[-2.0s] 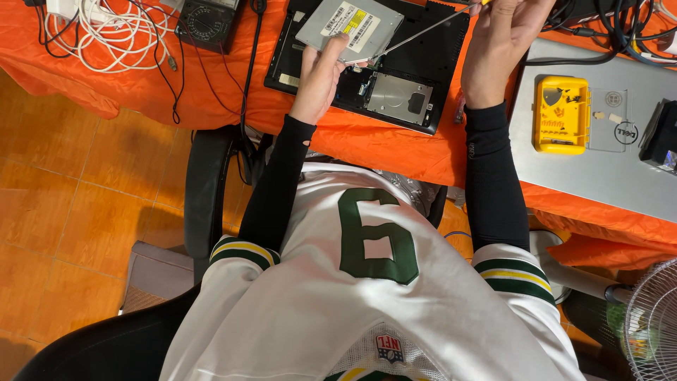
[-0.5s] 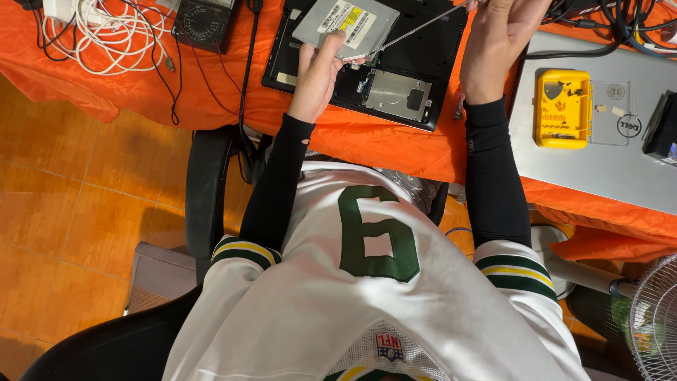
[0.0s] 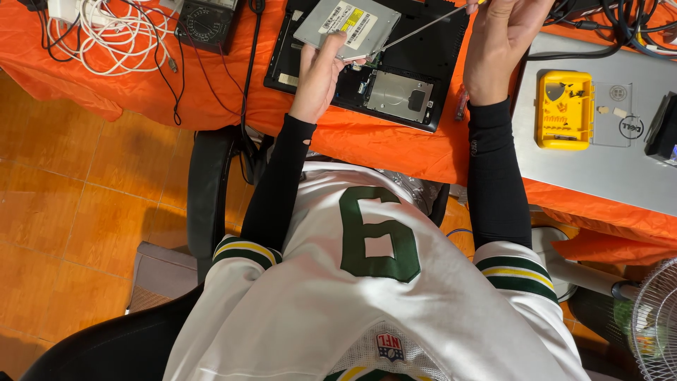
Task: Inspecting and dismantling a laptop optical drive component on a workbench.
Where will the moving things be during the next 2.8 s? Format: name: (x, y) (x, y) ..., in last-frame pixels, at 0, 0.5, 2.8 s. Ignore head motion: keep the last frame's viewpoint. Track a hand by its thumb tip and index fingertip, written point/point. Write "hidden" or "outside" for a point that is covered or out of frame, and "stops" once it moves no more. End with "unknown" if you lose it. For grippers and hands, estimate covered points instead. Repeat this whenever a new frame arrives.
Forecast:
silver laptop optical drive: (348, 23) (347, 25) (329, 25)
long screwdriver with yellow and red handle: (453, 13) (452, 14) outside
left hand: (339, 35)/(347, 26) (341, 37)/(350, 29) (324, 39)/(328, 29)

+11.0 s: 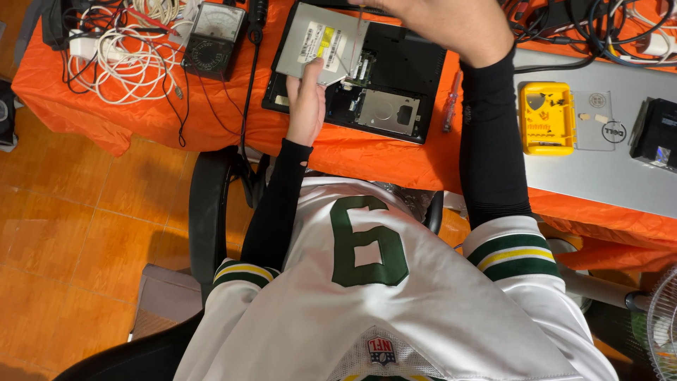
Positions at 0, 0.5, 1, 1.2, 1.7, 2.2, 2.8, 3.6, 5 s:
silver laptop optical drive: (323, 44) (324, 50) (320, 44) (314, 48) (308, 53) (306, 55) stops
long screwdriver with yellow and red handle: hidden (384, 17) (603, 124) outside (630, 143) (628, 139) (628, 144) (630, 146) (610, 134)
left hand: (316, 62)/(319, 53) (311, 72)/(316, 58) (309, 61)/(316, 47) (308, 69)/(302, 50) (303, 69)/(302, 52) (301, 71)/(301, 57) stops

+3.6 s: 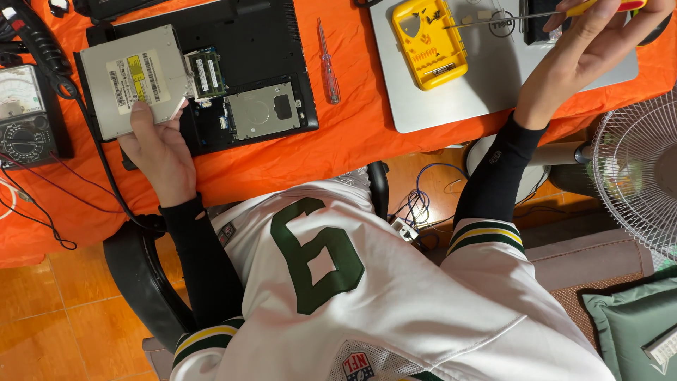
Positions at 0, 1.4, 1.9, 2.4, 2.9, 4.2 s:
silver laptop optical drive: (136, 80) (139, 82) (140, 81) (136, 79) (136, 79) (202, 31)
long screwdriver with yellow and red handle: (546, 15) (508, 25) (511, 25) (517, 28) (517, 27) outside
left hand: (136, 106)/(135, 86) (143, 106)/(135, 83) (141, 106)/(133, 81) (140, 104)/(133, 82) (137, 105)/(130, 83) (205, 55)/(209, 34)
right hand: (606, 5)/outside (542, 22)/(565, 10) (553, 14)/(566, 1) (557, 21)/(570, 8) (557, 20)/(573, 7) outside

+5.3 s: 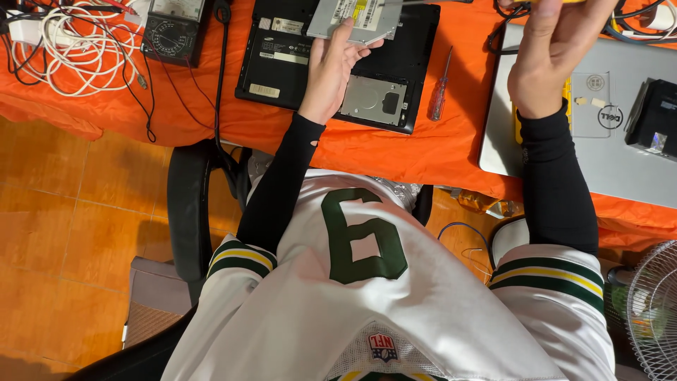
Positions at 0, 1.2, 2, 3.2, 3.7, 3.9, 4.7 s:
long screwdriver with yellow and red handle: (495, 1) (458, 36) (456, 35) (463, 15) (464, 17) (463, 18) (459, 30)
left hand: (345, 26)/(362, 21) (345, 29)/(366, 26) (344, 28)/(362, 30) (342, 30)/(371, 27) (341, 29)/(363, 37) (342, 30)/(366, 44) (339, 30)/(364, 30)
right hand: outside (493, 38)/(509, 35) (492, 46)/(512, 35) (520, 4)/outside (516, 3)/(522, 4) (515, 5)/(522, 2) (502, 34)/(519, 31)

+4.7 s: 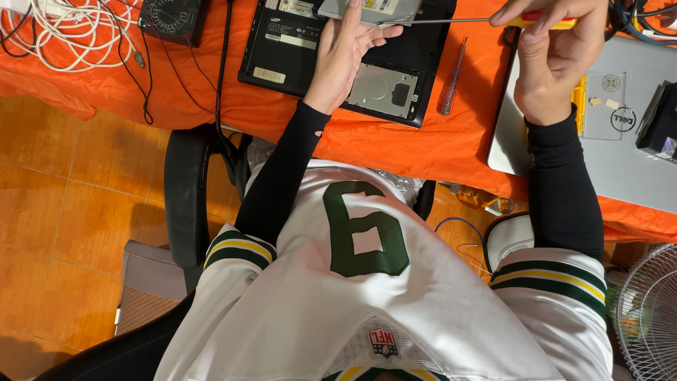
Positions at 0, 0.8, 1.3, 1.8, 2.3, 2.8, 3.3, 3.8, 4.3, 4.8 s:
long screwdriver with yellow and red handle: (481, 20) (473, 26) (480, 18) (500, 3) outside outside outside (488, 2) stops
left hand: (351, 14)/(377, 16) (348, 8)/(373, 35) (348, 9)/(370, 35) (348, 9)/(366, 34) (353, 11)/(375, 15) (356, 17)/(379, 14) (357, 14)/(377, 5) (356, 17)/(382, 13) (358, 14)/(377, 6) (356, 15)/(377, 10)
right hand: (527, 26)/(544, 25) (519, 36)/(534, 37) (526, 29)/(542, 28) (551, 13)/outside outside outside/(553, 14) outside/(547, 3) outside/(544, 9) outside/(542, 10) outside/(541, 15)

